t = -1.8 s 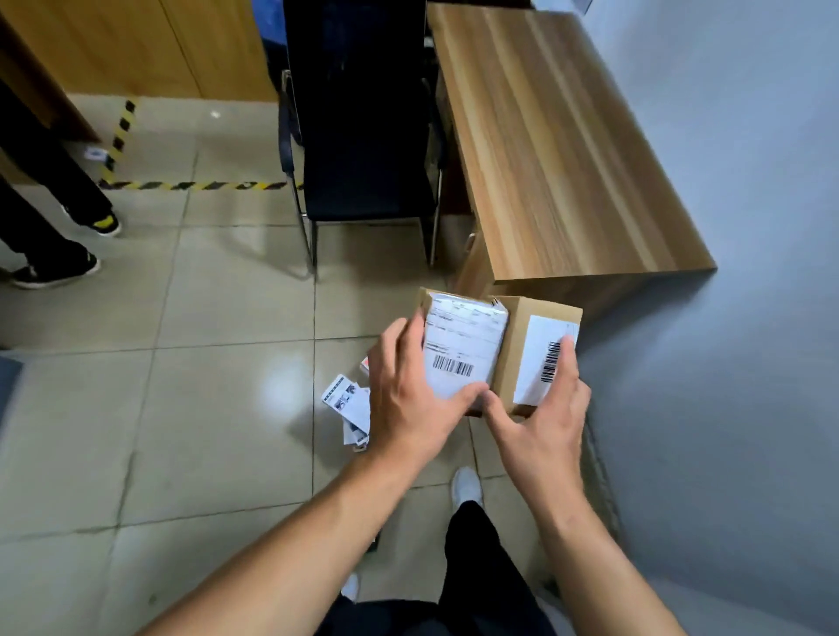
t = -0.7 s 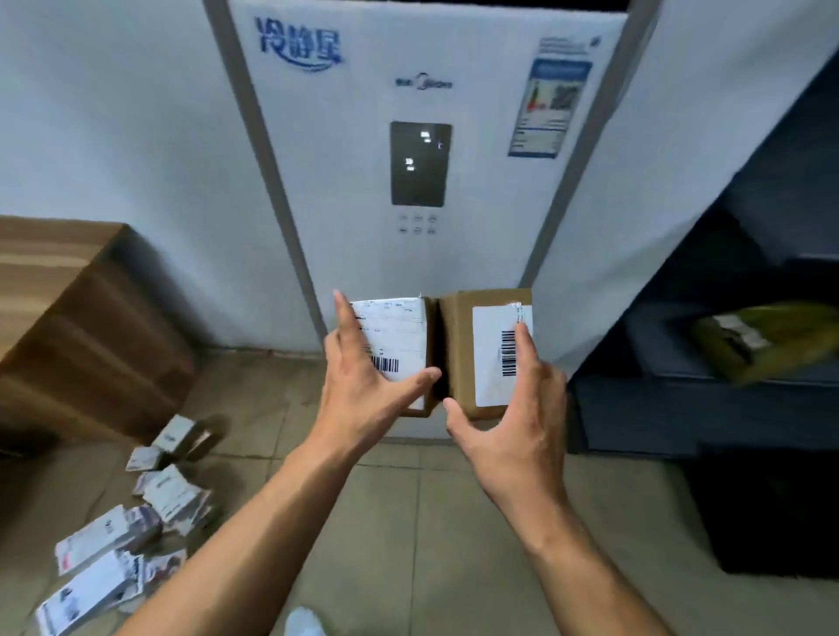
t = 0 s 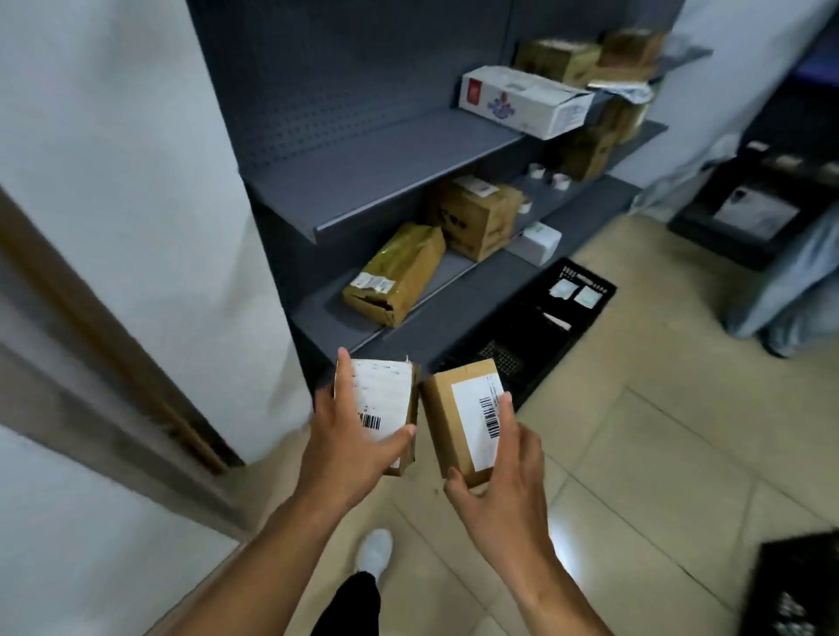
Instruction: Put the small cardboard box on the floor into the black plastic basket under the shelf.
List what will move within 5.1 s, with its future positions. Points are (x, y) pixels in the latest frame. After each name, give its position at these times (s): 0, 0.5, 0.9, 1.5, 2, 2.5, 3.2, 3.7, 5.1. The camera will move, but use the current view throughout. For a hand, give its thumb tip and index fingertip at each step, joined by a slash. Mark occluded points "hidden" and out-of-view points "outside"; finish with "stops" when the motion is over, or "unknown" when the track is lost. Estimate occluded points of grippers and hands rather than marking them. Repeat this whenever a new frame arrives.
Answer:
small cardboard box with full white label: (383, 409) (454, 278) (555, 269) (676, 248) (662, 201) (600, 181) (559, 251) (545, 296) (555, 290)
small brown box with narrow barcode label: (465, 421) (550, 307) (616, 284) (728, 261) (700, 212) (641, 173) (573, 270) (545, 320) hidden
left hand: (414, 425)/(337, 343) (473, 291)/(434, 234) (572, 286)/(546, 227) (689, 268)/(669, 216) (674, 215)/(654, 174) (611, 194)/(585, 166) (568, 255)/(539, 247) (553, 301)/(530, 289) (567, 298)/(540, 281)
right hand: (448, 474)/(514, 395) (537, 339)/(593, 299) (598, 312)/(653, 281) (711, 271)/(744, 257) (688, 223)/(711, 200) (630, 193)/(641, 163) (572, 282)/(564, 265) (552, 335)/(537, 316) (561, 283)/(555, 282)

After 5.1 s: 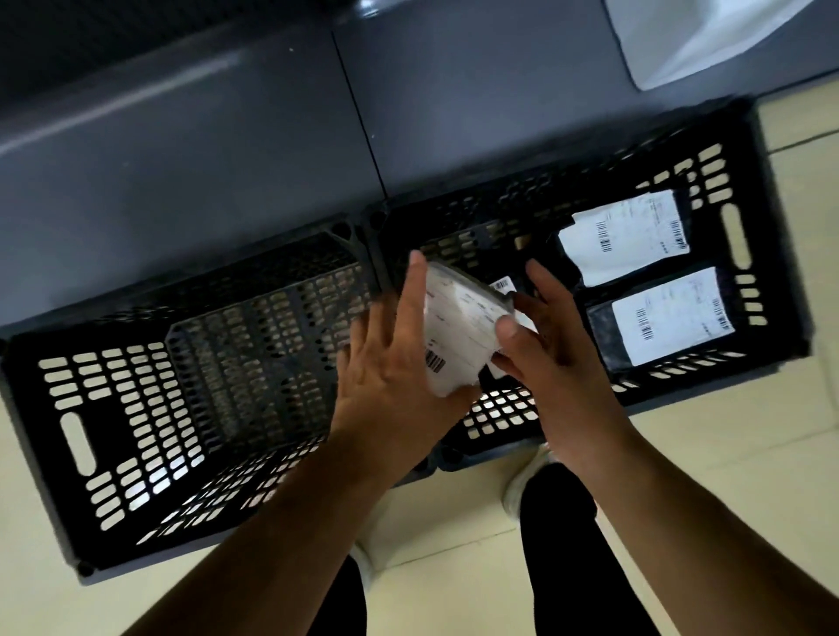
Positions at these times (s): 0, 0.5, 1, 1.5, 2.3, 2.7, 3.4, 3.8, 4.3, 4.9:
small cardboard box with full white label: (459, 328) (518, 347) (512, 367) hidden hidden hidden hidden hidden hidden hidden
left hand: (487, 391)/(408, 249) (442, 410)/(410, 307) (399, 432)/(367, 325) unknown
right hand: (496, 326)/(520, 267) (537, 342)/(554, 327) (515, 365)/(534, 306) unknown

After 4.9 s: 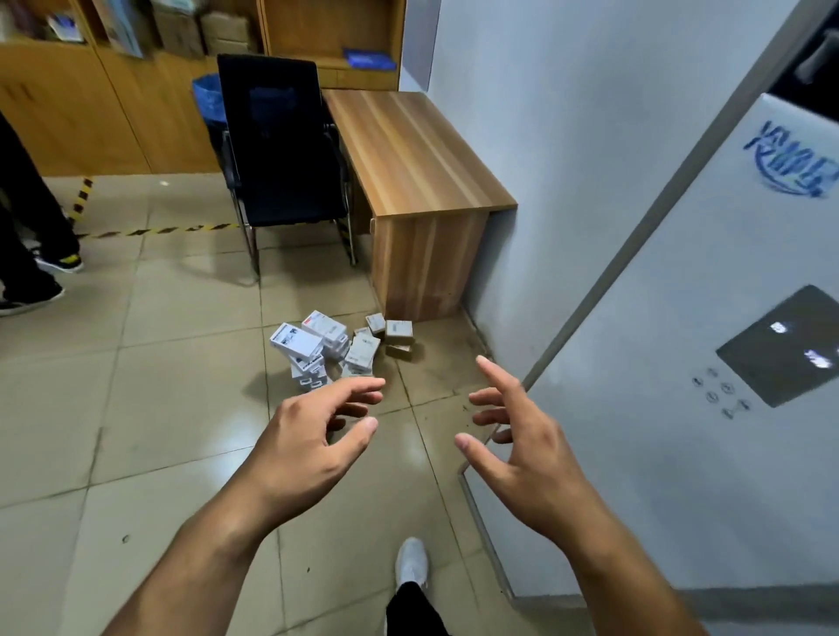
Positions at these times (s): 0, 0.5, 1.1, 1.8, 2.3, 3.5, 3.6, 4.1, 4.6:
wider cardboard box with white shipping label: (399, 332) (399, 332) (399, 332) (399, 332) (394, 331) (445, 329) (445, 318) (448, 249) (491, 278)
small cardboard box with two-barcode label: (399, 350) (399, 350) (399, 350) (399, 350) hidden (414, 314) (411, 298) (411, 222) (453, 238)
left hand: (371, 422)/(386, 385) (402, 265)/(403, 243) (404, 197)/(408, 182) (405, 280)/(410, 267) (388, 327)/(394, 308) (414, 321)/(410, 303) (413, 305)/(407, 288) (410, 237)/(406, 212) (438, 257)/(440, 215)
right hand: (456, 441)/(479, 359) (453, 258)/(456, 219) (443, 209)/(451, 187) (428, 301)/(430, 292) (400, 334)/(403, 314) (444, 333)/(460, 316) (445, 321)/(461, 306) (440, 253)/(469, 233) (469, 281)/(520, 265)

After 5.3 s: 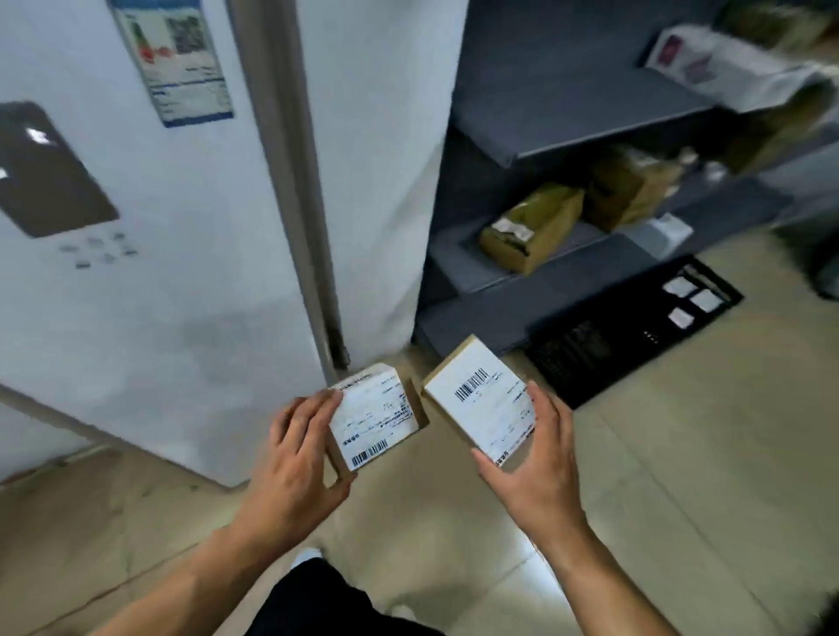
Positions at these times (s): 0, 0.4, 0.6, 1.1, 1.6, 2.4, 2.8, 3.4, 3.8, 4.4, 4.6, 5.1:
wider cardboard box with white shipping label: (481, 400) (665, 401) (688, 362) (771, 341) outside outside outside (750, 260) (716, 284) (716, 286) (710, 288) (669, 295)
small cardboard box with two-barcode label: (375, 418) (538, 370) (574, 330) (694, 291) outside outside (799, 189) (708, 266) (672, 301) (673, 315) (660, 317) (663, 319)
left hand: (353, 480)/(334, 397) (505, 411)/(521, 338) (549, 368)/(559, 301) (669, 312)/(688, 262) outside outside (795, 203)/(803, 173) (719, 278)/(699, 253) (692, 305)/(660, 290) (691, 319)/(660, 303) (678, 327)/(657, 313) (672, 312)/(660, 303)
right hand: (472, 455)/(528, 384) (627, 445)/(709, 414) (664, 406)/(733, 375) (742, 371)/(809, 361) outside outside outside (763, 263)/(757, 261) (727, 285)/(723, 286) (726, 286)/(724, 286) (722, 289)/(719, 286) (683, 303)/(670, 284)

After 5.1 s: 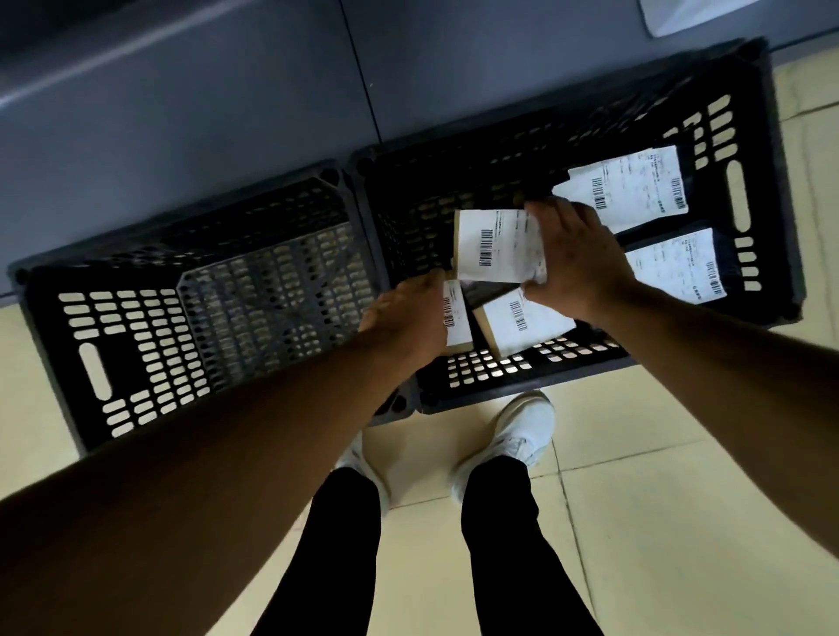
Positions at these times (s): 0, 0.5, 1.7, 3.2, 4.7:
wider cardboard box with white shipping label: (499, 245) (496, 269) hidden hidden hidden
left hand: (435, 325)/(435, 274) (424, 324)/(425, 245) unknown
right hand: (525, 292)/(534, 203) (540, 293)/(511, 223) unknown

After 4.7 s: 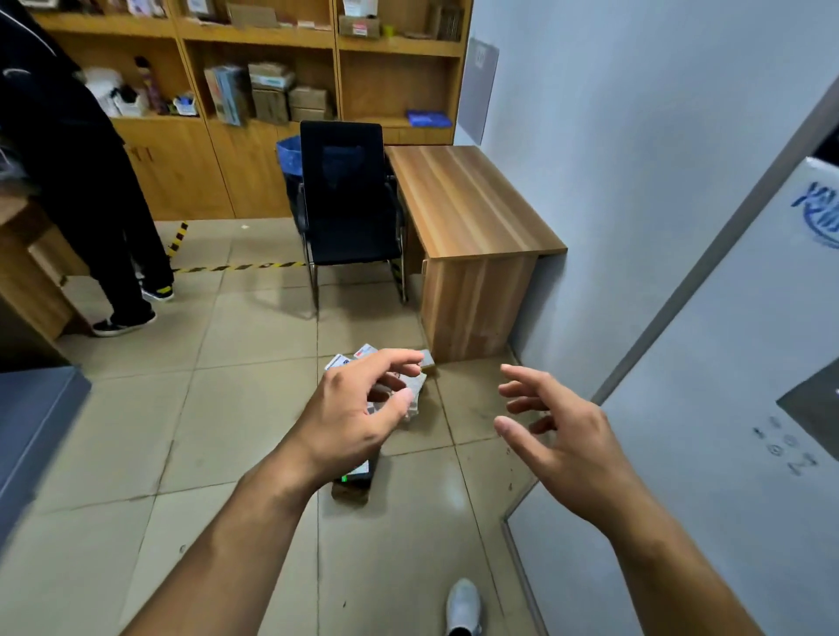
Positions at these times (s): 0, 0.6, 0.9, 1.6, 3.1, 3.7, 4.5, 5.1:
small brown box with white label: (426, 359) (426, 359) (426, 359) (426, 359) (421, 357) (435, 363) (410, 309) (362, 230)
small cardboard box with red-printed tape: hidden (412, 365) (412, 365) (412, 365) hidden (414, 371) (377, 302) (322, 242)
left hand: (404, 391)/(423, 360) (457, 261)/(463, 242) (424, 241)/(431, 224) (398, 251)/(403, 243) (419, 365)/(407, 354) (423, 371)/(414, 364) (387, 302)/(357, 291) (337, 238)/(290, 230)
right hand: (497, 423)/(502, 367) (496, 268)/(494, 246) (473, 237)/(472, 221) (456, 270)/(454, 264) (416, 365)/(430, 365) (433, 372)/(445, 361) (413, 321)/(417, 301) (368, 242)/(364, 216)

